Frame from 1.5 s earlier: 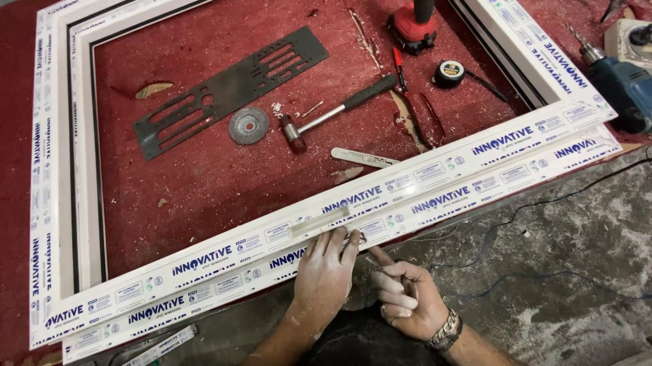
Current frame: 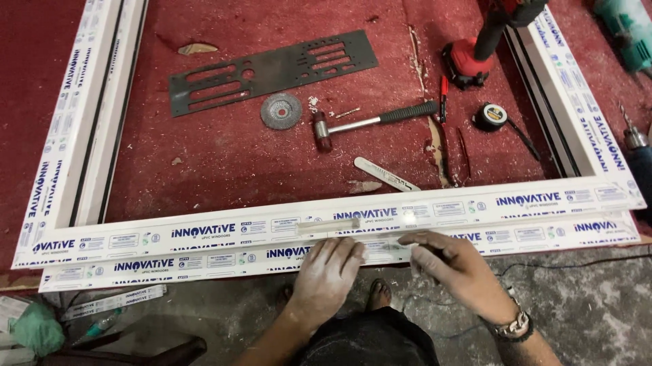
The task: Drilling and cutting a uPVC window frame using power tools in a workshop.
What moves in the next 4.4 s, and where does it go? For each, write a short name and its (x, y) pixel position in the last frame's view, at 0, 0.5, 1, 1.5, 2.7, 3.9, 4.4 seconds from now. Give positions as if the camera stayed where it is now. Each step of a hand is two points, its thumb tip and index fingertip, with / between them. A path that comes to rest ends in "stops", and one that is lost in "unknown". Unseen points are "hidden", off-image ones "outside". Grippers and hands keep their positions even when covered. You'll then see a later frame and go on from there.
white utility knife: (387, 176) (377, 178) (396, 166) (483, 223) hidden (387, 264) (388, 270)
left hand: (359, 260)/(358, 243) (296, 292)/(299, 287) (323, 292)/(311, 289) (301, 264)/(284, 235) (350, 275)/(327, 209) (347, 261)/(325, 212) (347, 273)/(327, 212)
right hand: (414, 257)/(401, 245) (385, 185)/(385, 174) (393, 170)/(400, 164) (494, 225)/(495, 224) (394, 281)/(370, 240) (393, 287)/(349, 247) (391, 293)/(346, 253)

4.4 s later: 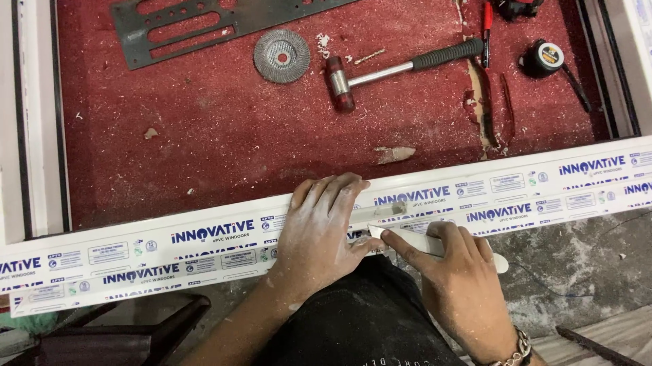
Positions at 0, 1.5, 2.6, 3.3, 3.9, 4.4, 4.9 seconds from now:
white utility knife: (433, 246) (452, 228) (482, 208) (423, 246) (458, 194) (406, 156) (410, 197)
small scrap of white protective film: hidden (351, 209) (332, 197) hidden hidden hidden hidden
left hand: (386, 252)/(359, 181) (363, 225)/(357, 213) (336, 200)/(358, 190) (386, 212)/(396, 207) (181, 327)/(182, 321) (165, 341)/(168, 327) (268, 265)/(251, 247)
right hand: (435, 271)/(383, 230) (445, 248)/(412, 214) (494, 219)/(472, 206) (427, 265)/(417, 247) (460, 206)/(452, 199) (413, 161)/(403, 160) (411, 214)/(404, 179)

